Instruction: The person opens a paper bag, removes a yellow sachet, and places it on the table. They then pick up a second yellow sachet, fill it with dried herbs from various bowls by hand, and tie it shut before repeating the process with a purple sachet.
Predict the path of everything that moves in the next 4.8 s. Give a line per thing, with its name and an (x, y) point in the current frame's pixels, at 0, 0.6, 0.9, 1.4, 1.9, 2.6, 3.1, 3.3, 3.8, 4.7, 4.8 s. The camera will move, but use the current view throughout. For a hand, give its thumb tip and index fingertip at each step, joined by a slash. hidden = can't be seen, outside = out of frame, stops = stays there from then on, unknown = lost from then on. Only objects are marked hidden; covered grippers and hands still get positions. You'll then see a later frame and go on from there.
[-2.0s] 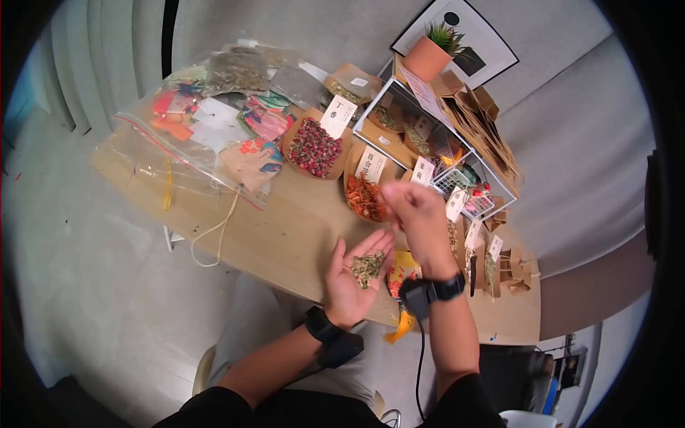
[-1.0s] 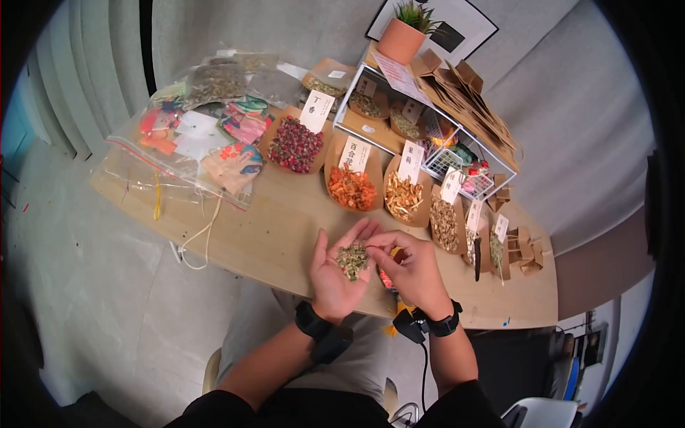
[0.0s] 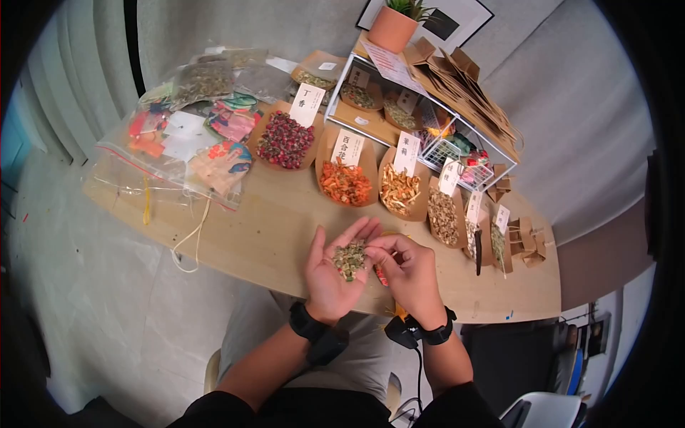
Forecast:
handful of dried green herbs: (349, 260) (349, 259) (350, 258) (349, 259) (496, 217) hidden hidden hidden hidden hidden hidden
left hand: (319, 228)/(367, 218) (319, 228)/(366, 218) (320, 227)/(368, 217) (331, 229)/(364, 219) (504, 196)/(509, 205) (539, 203)/(519, 211) (534, 184)/(522, 209) (527, 191)/(522, 216) (545, 183)/(533, 202) (540, 173)/(527, 174) (521, 179)/(514, 148)
right hand: (370, 255)/(370, 248) (366, 260)/(367, 253) (397, 243)/(395, 237) (464, 245)/(465, 236) (466, 285)/(466, 277) (493, 292)/(490, 287) (539, 236)/(527, 228) (542, 233)/(526, 219) (554, 231)/(550, 220) (539, 239)/(544, 228) (538, 260)/(548, 246)

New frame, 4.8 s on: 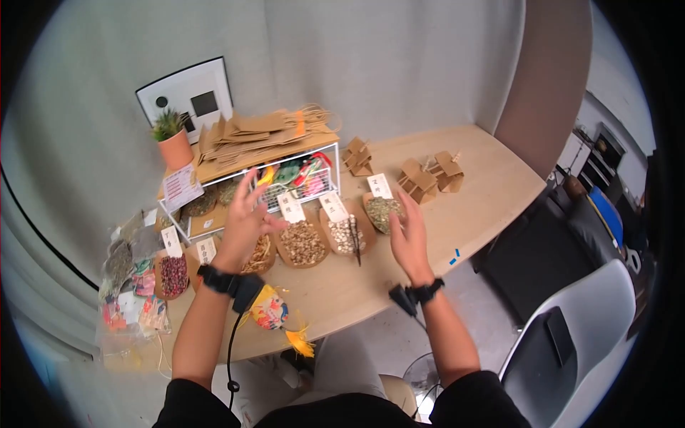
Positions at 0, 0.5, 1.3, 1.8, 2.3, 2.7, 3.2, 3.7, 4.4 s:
small clipped brown paper bag: (417, 181) (417, 181) (417, 181) (404, 171) (372, 153) stops
small clipped brown paper bag: (446, 172) (446, 172) (446, 172) (446, 172) (446, 172) (442, 168) (411, 158) stops
left hand: (268, 201)/(262, 174) (252, 323)/(240, 310) (265, 320)/(258, 313) (262, 318)/(255, 311) stops
right hand: (396, 214)/(400, 192) (294, 305)/(296, 292) (399, 209)/(394, 216) (416, 162)/(419, 162) (423, 132)/(430, 136) (442, 168)/(453, 174) (405, 138)/(420, 134) (336, 152)/(344, 158) (367, 164)/(374, 168)

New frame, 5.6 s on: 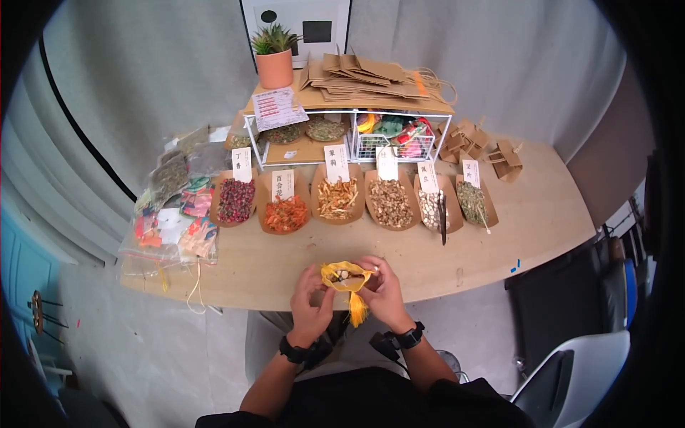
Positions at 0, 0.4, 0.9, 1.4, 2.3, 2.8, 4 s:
yellow patterned sachet with tassel: (346, 278) (341, 273) (343, 273) (345, 264) (358, 269) (343, 268) (321, 263)
left hand: (332, 291)/(310, 264) (328, 282)/(310, 253) (329, 259)/(316, 240) (346, 294)/(337, 271) (297, 281)/(299, 269) (315, 248)/(333, 242) (305, 251)/(322, 242)
right hand: (355, 281)/(361, 262) (348, 284)/(349, 274) (348, 285)/(351, 275) (350, 280)/(346, 277) (360, 285)/(356, 281) (362, 285)/(361, 258) (314, 276)/(331, 240)

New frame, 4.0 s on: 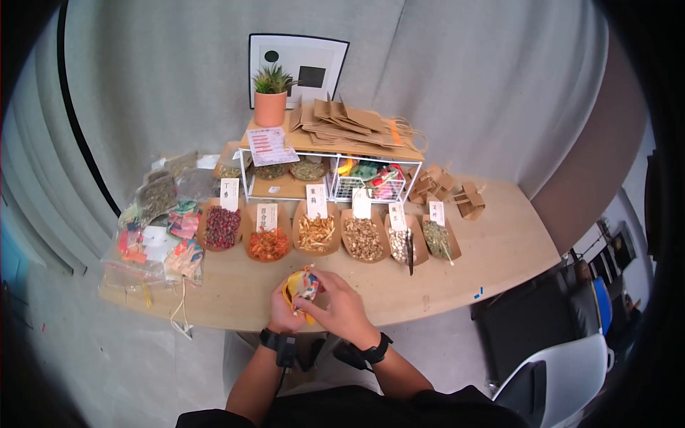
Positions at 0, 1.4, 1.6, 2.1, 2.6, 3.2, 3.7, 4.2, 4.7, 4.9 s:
yellow patterned sachet with tassel: (303, 288) (314, 284) (314, 283) (310, 281) (326, 283) (325, 300) (297, 284) (288, 284) (325, 281) (326, 296)
right hand: (302, 296)/(317, 265) (311, 297)/(331, 264) (315, 296)/(335, 264) (320, 288)/(331, 262) (342, 288)/(351, 268) (337, 300)/(338, 290) (316, 279)/(312, 266) (308, 278)/(298, 264) (346, 285)/(349, 277) (347, 298)/(350, 288)

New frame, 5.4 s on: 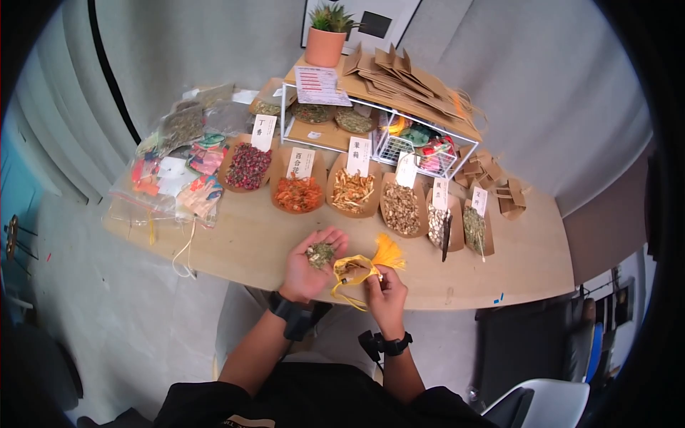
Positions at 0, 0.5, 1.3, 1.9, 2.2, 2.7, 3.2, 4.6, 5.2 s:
yellow patterned sachet with tassel: (354, 271) (372, 251) (355, 256) stops
handful of mixed dried herbs: (320, 254) (309, 237) (338, 187) (339, 198) (338, 197) (341, 200) (336, 206) (337, 202) (335, 196)
left hand: (313, 232)/(332, 229) (297, 213)/(312, 200) (328, 164)/(356, 159) (330, 175)/(359, 171) (328, 173)/(358, 170) (328, 175)/(360, 173) (331, 177)/(357, 176) (323, 173)/(359, 173) (316, 170)/(352, 167)
right hand: (370, 274)/(371, 269) (384, 265)/(377, 263) (378, 228)/(379, 221) (346, 197)/(349, 188) (406, 201)/(410, 196) (356, 198)/(357, 187) (334, 193)/(333, 187) (344, 199)/(346, 191) (372, 181)/(374, 172)

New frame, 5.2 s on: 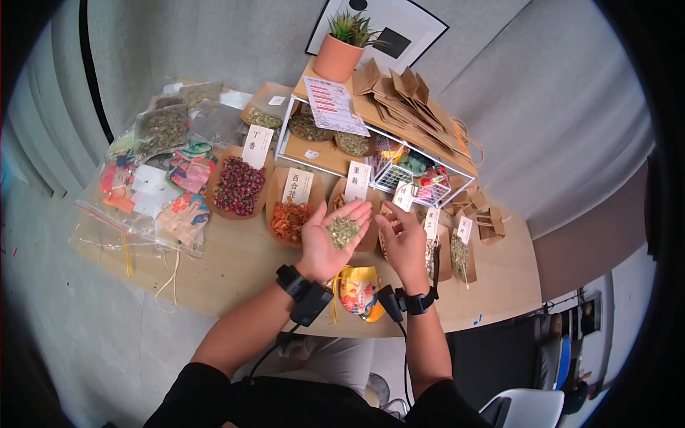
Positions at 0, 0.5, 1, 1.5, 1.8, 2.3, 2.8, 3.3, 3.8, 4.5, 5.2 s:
handful of mixed dried herbs: (342, 231) (338, 235) (345, 233) (340, 235) (341, 237) (343, 233) (343, 237) (345, 236) (347, 236) (467, 225) hidden
left hand: (324, 202)/(361, 201) (324, 201)/(363, 203) (328, 202)/(365, 202) (326, 202)/(366, 201) (330, 201)/(371, 203) (327, 200)/(365, 200) (333, 201)/(372, 204) (333, 203)/(368, 204) (335, 203)/(369, 204) (474, 203)/(480, 214) (473, 203)/(469, 224)
right hand: (383, 219)/(384, 209) (346, 226)/(345, 217) (406, 229)/(407, 225) (356, 232)/(357, 225) (354, 229)/(354, 221) (392, 224)/(396, 218) (361, 230)/(359, 220) (362, 229)/(361, 224) (407, 233)/(408, 226) (427, 290)/(429, 286) (495, 252)/(484, 235)

